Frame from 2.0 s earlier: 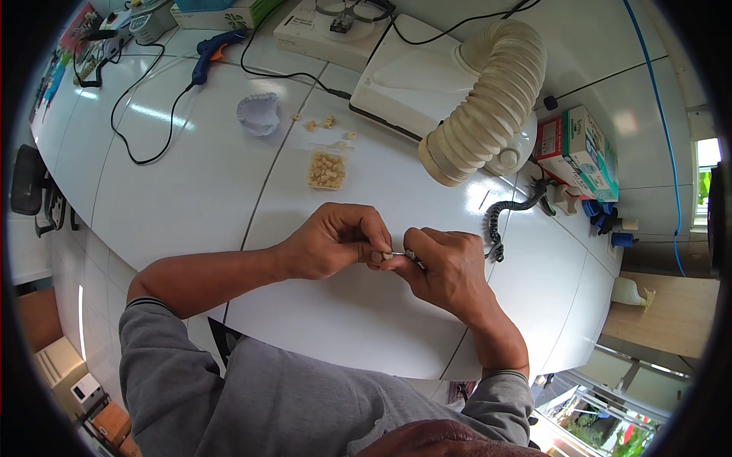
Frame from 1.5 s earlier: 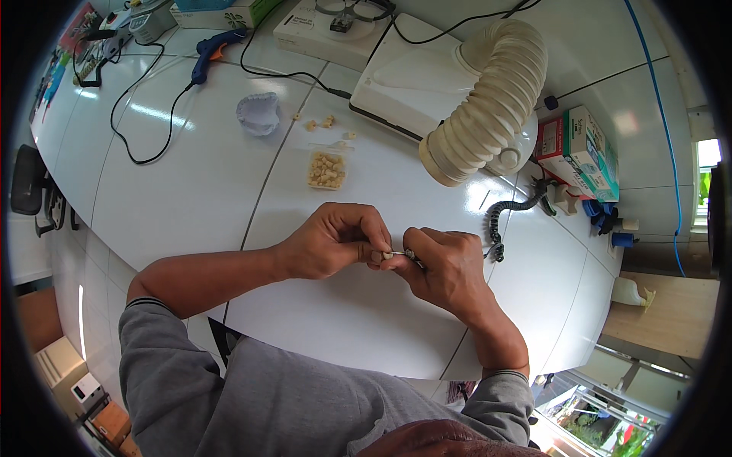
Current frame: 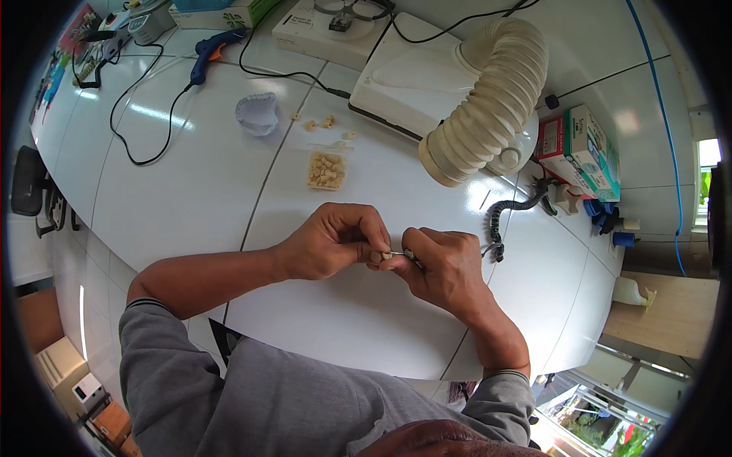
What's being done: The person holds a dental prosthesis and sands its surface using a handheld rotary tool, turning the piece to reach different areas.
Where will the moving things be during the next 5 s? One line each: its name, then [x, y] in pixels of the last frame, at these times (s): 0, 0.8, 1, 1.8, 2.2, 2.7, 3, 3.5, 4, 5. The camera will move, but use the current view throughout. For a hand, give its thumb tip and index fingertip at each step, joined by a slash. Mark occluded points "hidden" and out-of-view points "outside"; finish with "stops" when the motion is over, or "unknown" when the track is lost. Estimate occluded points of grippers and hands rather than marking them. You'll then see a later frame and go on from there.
small ivory dental prosthesis: [385, 256] [386, 257] [386, 257] hidden hidden [388, 241] [388, 242] [390, 246] [388, 243] [383, 226]
handheld rotary tool with coiled cord: [409, 255] [409, 256] [410, 257] [410, 256] [409, 255] [423, 248] [421, 244] [415, 274] [413, 278] [409, 232]

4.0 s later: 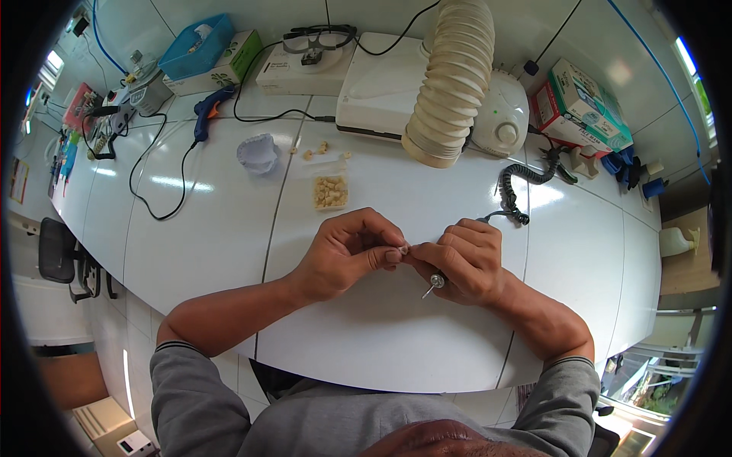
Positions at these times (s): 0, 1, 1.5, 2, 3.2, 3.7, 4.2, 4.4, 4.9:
small ivory dental prosthesis: [404, 249] [396, 234] [399, 230] [402, 233] [399, 233] stops
handheld rotary tool with coiled cord: [438, 280] [425, 236] stops
left hand: [392, 252]/[396, 242] [391, 238]/[398, 222] [391, 230]/[403, 219] [394, 234]/[400, 228] [396, 238]/[395, 234] stops
right hand: [411, 256]/[415, 245] [424, 242]/[435, 237] [424, 235]/[436, 234] stops

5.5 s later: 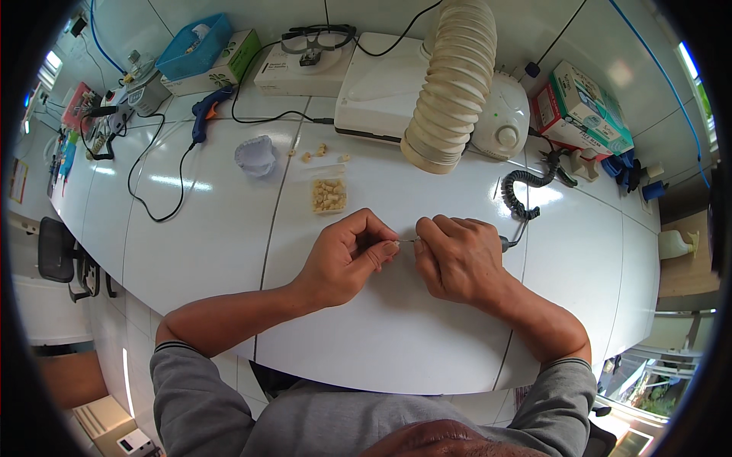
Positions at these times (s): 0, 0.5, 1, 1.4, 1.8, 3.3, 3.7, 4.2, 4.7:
small ivory dental prosthesis: [396, 241] [393, 234] [399, 246] [400, 253] [399, 256] hidden [399, 261] [400, 262] hidden
handheld rotary tool with coiled cord: [417, 240] [422, 234] [426, 246] [427, 250] [423, 253] [420, 257] [420, 258] [420, 258] hidden
left hand: [392, 245]/[391, 240] [387, 238]/[397, 226] [391, 246]/[396, 238] [391, 252]/[397, 248] [382, 251]/[394, 251] unknown
right hand: [420, 242]/[433, 240] [423, 238]/[434, 237] [396, 258]/[435, 242] [397, 260]/[435, 246] [396, 261]/[431, 246] [395, 266]/[435, 253] stops

